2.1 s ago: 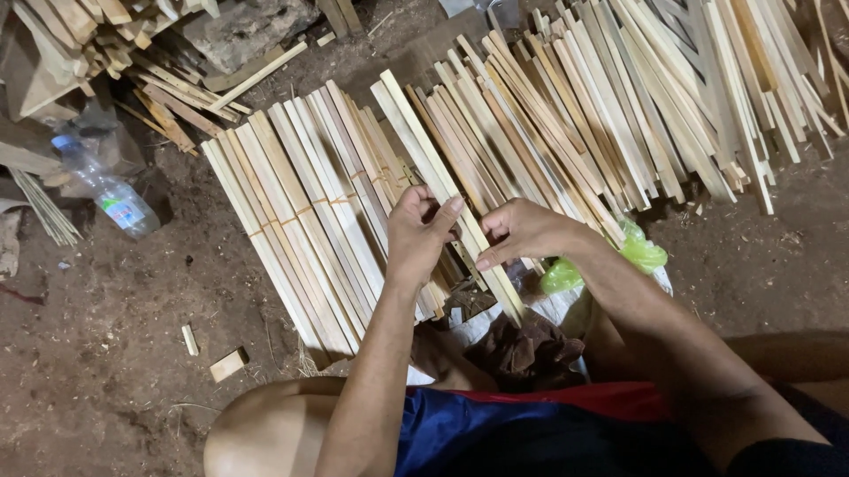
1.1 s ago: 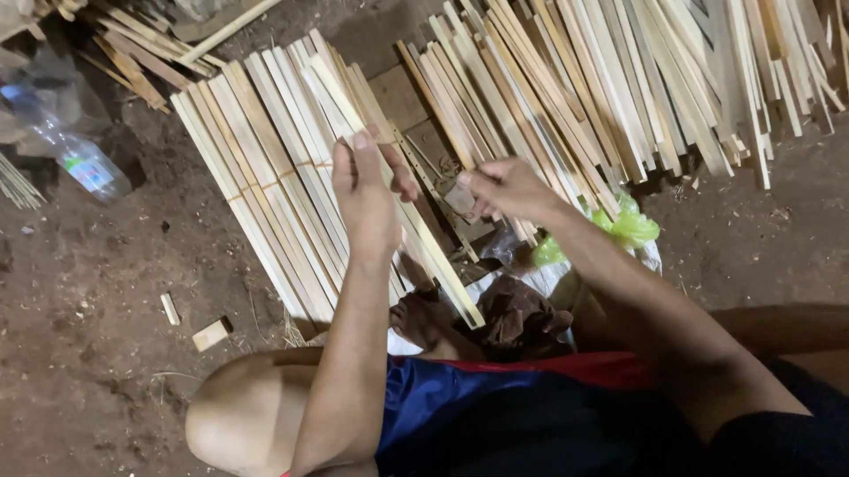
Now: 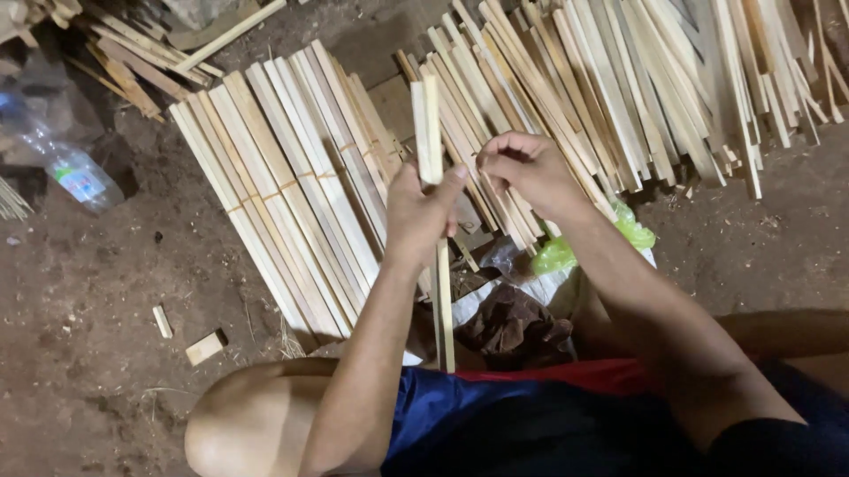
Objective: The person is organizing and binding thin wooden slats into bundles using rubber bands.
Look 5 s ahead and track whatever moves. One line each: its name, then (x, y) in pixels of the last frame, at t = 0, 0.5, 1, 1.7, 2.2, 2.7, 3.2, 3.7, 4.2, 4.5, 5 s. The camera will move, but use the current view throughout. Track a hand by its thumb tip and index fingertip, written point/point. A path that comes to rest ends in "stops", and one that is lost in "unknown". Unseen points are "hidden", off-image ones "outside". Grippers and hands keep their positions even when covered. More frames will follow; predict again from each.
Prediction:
bundle of pale yellowish wooden slats: (435, 223) (450, 209) (453, 216) (503, 240) (442, 207) (544, 212) (468, 210) (562, 135) (554, 132) (518, 108) (552, 147)
orange rubber band: (479, 164) (471, 167) (478, 168) (528, 145) (560, 150) (602, 158) (470, 178) (586, 87) (565, 108) (518, 106) (552, 147)
left hand: (461, 162)/(442, 158) (484, 179)/(475, 184) (473, 177)/(471, 187) (543, 211)/(532, 211) (437, 148)/(452, 170) (553, 222)/(536, 231) (484, 199)/(474, 167) (524, 206)/(529, 229) (521, 201)/(522, 231) (499, 189)/(504, 212) (518, 211)/(522, 232)
right hand: (483, 160)/(482, 154) (481, 162)/(480, 160) (503, 155)/(502, 164) (548, 118)/(517, 112) (511, 174)/(500, 196) (679, 49)/(605, 62) (514, 141)/(524, 102) (597, 48)/(580, 59) (581, 66)/(564, 69) (496, 124)/(492, 127) (611, 59)/outside

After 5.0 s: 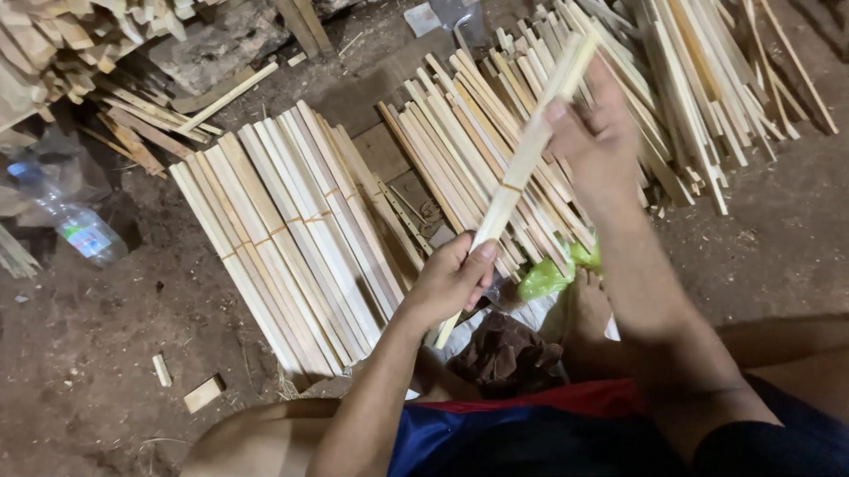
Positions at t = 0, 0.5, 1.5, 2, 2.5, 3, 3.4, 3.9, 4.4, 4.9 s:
bundle of pale yellowish wooden slats: (512, 187) (526, 201) (393, 187) (340, 223) (328, 218) (312, 210) stops
bundle of cream wooden slats: hidden hidden hidden hidden hidden hidden hidden hidden (467, 169) (435, 171)
orange rubber band: (512, 187) (523, 203) (392, 175) (338, 208) (331, 212) (324, 209) stops
left hand: (488, 246)/(494, 266) (493, 253)/(502, 268) (406, 214)/(419, 212) (325, 221)/(287, 213) (339, 226)/(299, 212) (378, 212)/(382, 194) (358, 193)/(398, 172) (403, 208)/(416, 205) (411, 213)/(422, 212) (404, 207)/(405, 201)
right hand: (553, 111)/(581, 45) (578, 101)/(603, 53) (426, 226)/(423, 214) (372, 257)/(369, 249) (377, 257)/(360, 246) (375, 212)/(374, 167) (466, 223)/(469, 223) (497, 208)/(512, 195) (491, 214)/(506, 210) (449, 216)/(448, 209)

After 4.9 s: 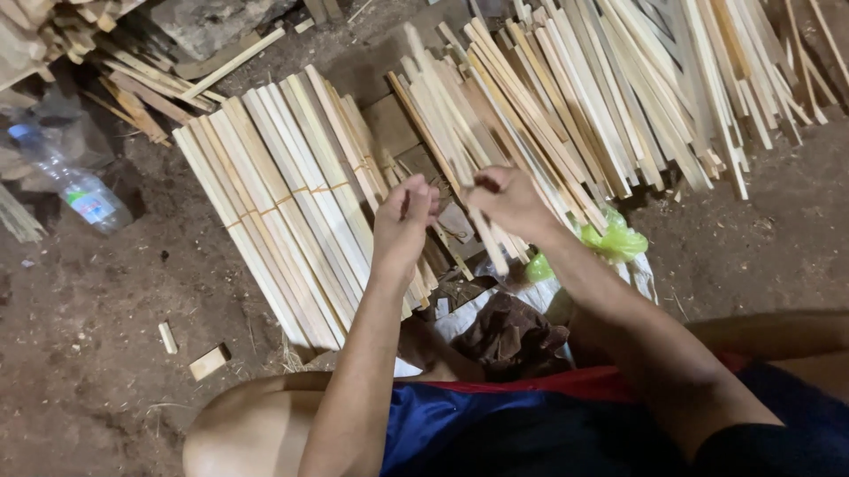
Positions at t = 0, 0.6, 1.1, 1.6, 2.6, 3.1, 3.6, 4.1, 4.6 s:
bundle of cream wooden slats: (456, 150) (378, 177) (395, 196) (394, 206) (388, 225) (386, 246) (398, 262) (405, 264) (428, 270)
left hand: (424, 186)/(424, 180) (369, 183)/(377, 175) (371, 184)/(379, 176) (363, 180)/(367, 173) (344, 176)/(355, 170) (346, 171)/(369, 169) (371, 177)/(393, 184) (398, 182)/(405, 191) (431, 188)/(432, 198)
right hand: (469, 198)/(467, 190) (453, 263)/(460, 264) (453, 260)/(444, 253) (456, 270)/(445, 262) (449, 292)/(440, 282) (465, 199)/(463, 191) (474, 199)/(458, 189) (470, 174)/(463, 171) (451, 184)/(446, 181)

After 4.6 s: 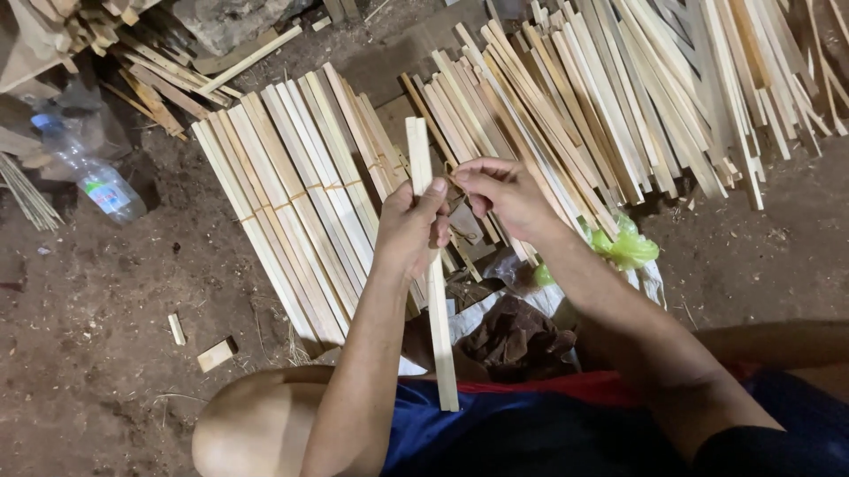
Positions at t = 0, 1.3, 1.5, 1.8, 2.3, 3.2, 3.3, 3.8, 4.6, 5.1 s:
bundle of cream wooden slats: (434, 261) (433, 260) (433, 259) (438, 258) (466, 267) (452, 269) (443, 267) (500, 240) (458, 223) (540, 179)
orange rubber band: (451, 174) (460, 174) (459, 173) (454, 175) (454, 186) (456, 209) (445, 218) (542, 159) (462, 199) (559, 147)
left hand: (440, 179)/(440, 190) (443, 179)/(443, 180) (443, 178)/(441, 178) (450, 181)/(449, 186) (487, 218)/(501, 208) (456, 226)/(465, 202) (439, 200)/(456, 198) (519, 240)/(513, 246) (483, 215)/(465, 189) (508, 246)/(518, 250)
right hand: (459, 176)/(454, 173) (473, 159)/(468, 156) (472, 163)/(469, 163) (465, 177)/(460, 178) (466, 180)/(465, 185) (479, 221)/(467, 226) (464, 243)/(456, 245) (609, 80)/(540, 98) (495, 190)/(487, 187) (579, 85)/(564, 85)

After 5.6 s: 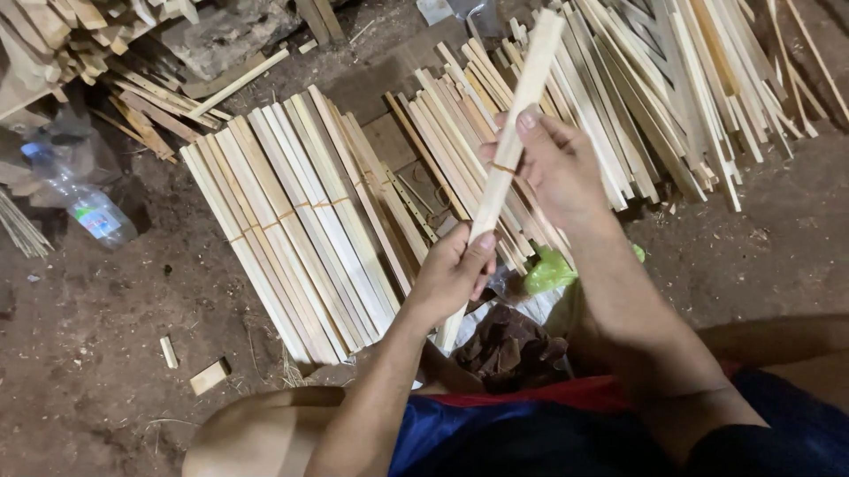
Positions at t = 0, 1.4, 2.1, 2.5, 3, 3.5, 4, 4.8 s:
bundle of cream wooden slats: (499, 182) (546, 143) (425, 167) (381, 200) (371, 200) (368, 205) (362, 192) (362, 192)
orange rubber band: (503, 168) (556, 102) (416, 145) (368, 174) (362, 180) stops
left hand: (487, 236)/(494, 252) (526, 311)/(541, 268) (447, 251)/(432, 229) (357, 207)/(332, 184) (371, 208)/(341, 184) (372, 211)/(336, 187) (473, 222)/(453, 187) (485, 224)/(469, 207)
right hand: (523, 113)/(504, 115) (558, 110)/(557, 125) (428, 213)/(435, 196) (391, 227)/(392, 193) (385, 233)/(377, 211) (389, 244)/(374, 222) (500, 204)/(487, 190) (544, 197)/(547, 200)

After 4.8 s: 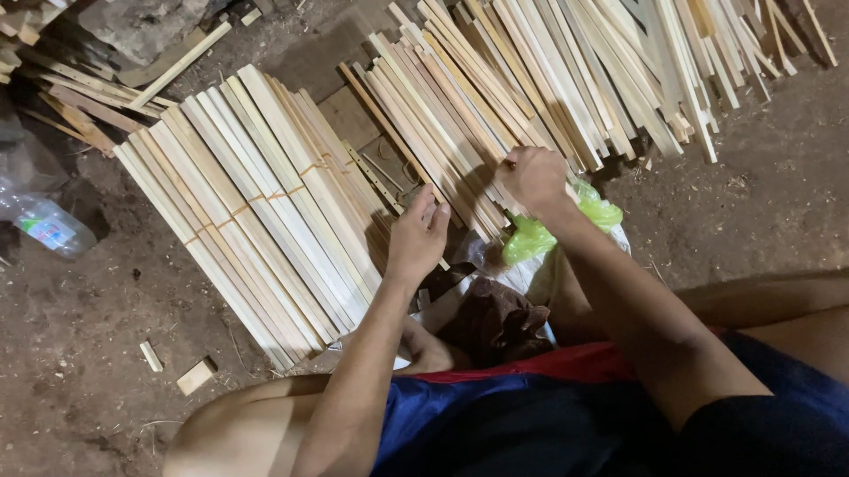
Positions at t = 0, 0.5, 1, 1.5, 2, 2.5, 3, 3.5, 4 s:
orange-tan wooden slat: (486, 133) (365, 193) (383, 199) (395, 206) (397, 208) (386, 201) (375, 200) (375, 205) (375, 208)
white wooden slat: hidden hidden (473, 122) (472, 129) (471, 128) (440, 121) (379, 188) (387, 200) (383, 196)
left hand: (445, 209)/(430, 190) (361, 175)/(361, 165) (382, 188)/(383, 176) (389, 194)/(393, 180) (392, 195)/(395, 183) (380, 188)/(386, 174) (366, 191)/(370, 171) (372, 191)/(367, 190) (363, 190)/(362, 191)
right hand: (513, 169)/(517, 172) (404, 226)/(404, 228) (506, 170)/(510, 168) (506, 170)/(512, 169) (502, 172)/(510, 172) (468, 170)/(472, 159) (426, 246)/(422, 237) (421, 256)/(430, 251) (424, 256)/(423, 249)

